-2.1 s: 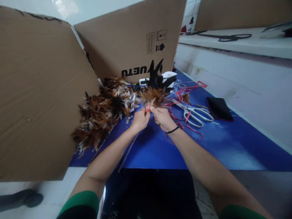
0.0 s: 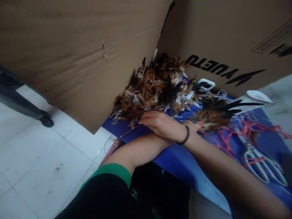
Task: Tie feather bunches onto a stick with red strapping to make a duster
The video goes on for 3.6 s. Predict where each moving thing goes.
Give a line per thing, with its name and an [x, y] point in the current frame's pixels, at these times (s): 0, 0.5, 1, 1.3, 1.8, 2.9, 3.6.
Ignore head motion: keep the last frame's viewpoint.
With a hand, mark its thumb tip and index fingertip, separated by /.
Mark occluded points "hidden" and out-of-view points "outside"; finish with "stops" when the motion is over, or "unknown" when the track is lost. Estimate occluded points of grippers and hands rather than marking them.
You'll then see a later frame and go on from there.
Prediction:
feather duster on a stick: hidden [208, 121] [208, 120] [208, 120] [217, 120] [220, 121] [214, 110]
red strapping: [221, 141] [221, 141] [221, 141] [221, 141] [221, 141] [221, 141] [233, 158]
brown feather bunch: hidden [131, 117] [211, 80] [226, 125] [208, 125] [210, 122] hidden
right hand: [146, 123]/[139, 126] [134, 119]/[132, 122] [208, 88]/[201, 87] [237, 125]/[227, 124] [211, 128]/[204, 128] [212, 127]/[204, 128] [207, 125]/[204, 125]

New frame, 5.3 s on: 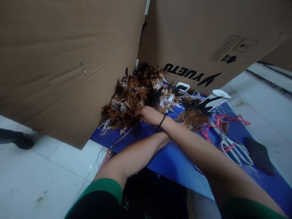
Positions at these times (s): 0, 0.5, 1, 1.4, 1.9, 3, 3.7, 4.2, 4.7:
red strapping: [206, 134] [206, 134] [206, 134] [206, 134] [206, 134] [249, 169] [248, 167] [244, 165] [235, 163]
brown feather bunch: [137, 109] [164, 100] [206, 118] [204, 122] [203, 121] hidden hidden hidden hidden
right hand: [140, 115]/[136, 118] [163, 101]/[166, 100] [214, 118]/[216, 117] [205, 126]/[208, 124] [198, 125]/[199, 125] [192, 122]/[197, 120] [188, 122]/[193, 126] [188, 121]/[189, 128] [187, 124]/[187, 128]

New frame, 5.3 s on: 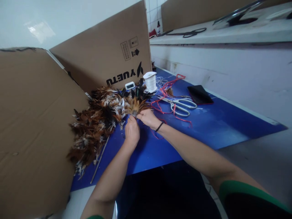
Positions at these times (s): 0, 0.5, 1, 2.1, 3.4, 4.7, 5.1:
feather duster on a stick: [136, 106] [135, 108] [139, 105] [140, 101] [141, 96] [143, 93] [144, 92]
red strapping: [155, 133] [153, 134] [155, 133] [154, 133] [155, 130] [152, 128] [152, 128]
left hand: [131, 121]/[133, 120] [133, 119]/[135, 120] [133, 120]/[132, 115] [135, 114]/[134, 108] [139, 106]/[138, 112] [139, 106]/[139, 106] [142, 103]/[141, 107]
right hand: [137, 117]/[142, 120] [136, 116]/[141, 120] [138, 116]/[143, 117] [137, 111]/[142, 113] [135, 107]/[142, 110] [140, 103]/[145, 109] [140, 102]/[145, 110]

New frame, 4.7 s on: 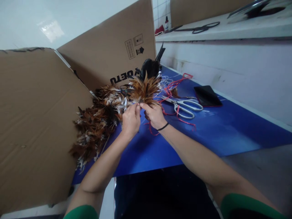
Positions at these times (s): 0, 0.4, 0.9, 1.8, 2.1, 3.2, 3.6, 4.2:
feather duster on a stick: [144, 93] [144, 92] [139, 99] [137, 113] [138, 116] [139, 119] [140, 114] [140, 114]
red strapping: [151, 130] [151, 129] [152, 132] [143, 111] [146, 134] stops
brown feather bunch: hidden hidden hidden hidden hidden [120, 108] [138, 116] [139, 117]
right hand: [141, 103]/[145, 110] [140, 103]/[145, 111] [136, 110]/[141, 117] [140, 120]/[144, 123] [135, 120]/[138, 120] [119, 113]/[127, 112] [136, 120]/[141, 118] [137, 123]/[140, 120]

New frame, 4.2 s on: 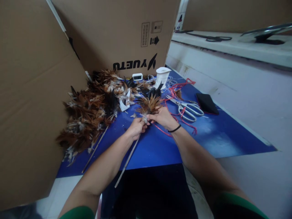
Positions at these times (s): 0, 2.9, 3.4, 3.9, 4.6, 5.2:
feather duster on a stick: [149, 108] hidden [145, 114] [145, 107] stops
brown feather bunch: hidden [85, 145] [130, 114] [142, 114] [141, 111] hidden
right hand: [145, 117]/[148, 114] [89, 148]/[92, 151] [129, 111]/[129, 109] [144, 115]/[142, 118] [140, 117]/[143, 120] [150, 114]/[146, 117]

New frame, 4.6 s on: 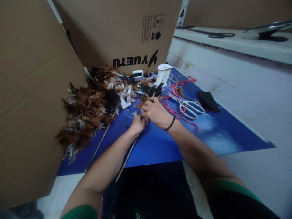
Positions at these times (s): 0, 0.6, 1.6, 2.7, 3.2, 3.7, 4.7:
feather duster on a stick: [146, 103] [144, 105] [143, 100] [155, 89] [159, 91] [166, 88] [165, 89]
red strapping: [172, 112] [159, 125] [167, 120] [163, 123] [161, 124] [163, 123] [163, 120]
right hand: [142, 115]/[144, 118] [152, 112]/[148, 114] [145, 112]/[149, 116] [151, 104]/[156, 111] [153, 104]/[158, 110] [159, 97]/[160, 108] [158, 97]/[157, 105]

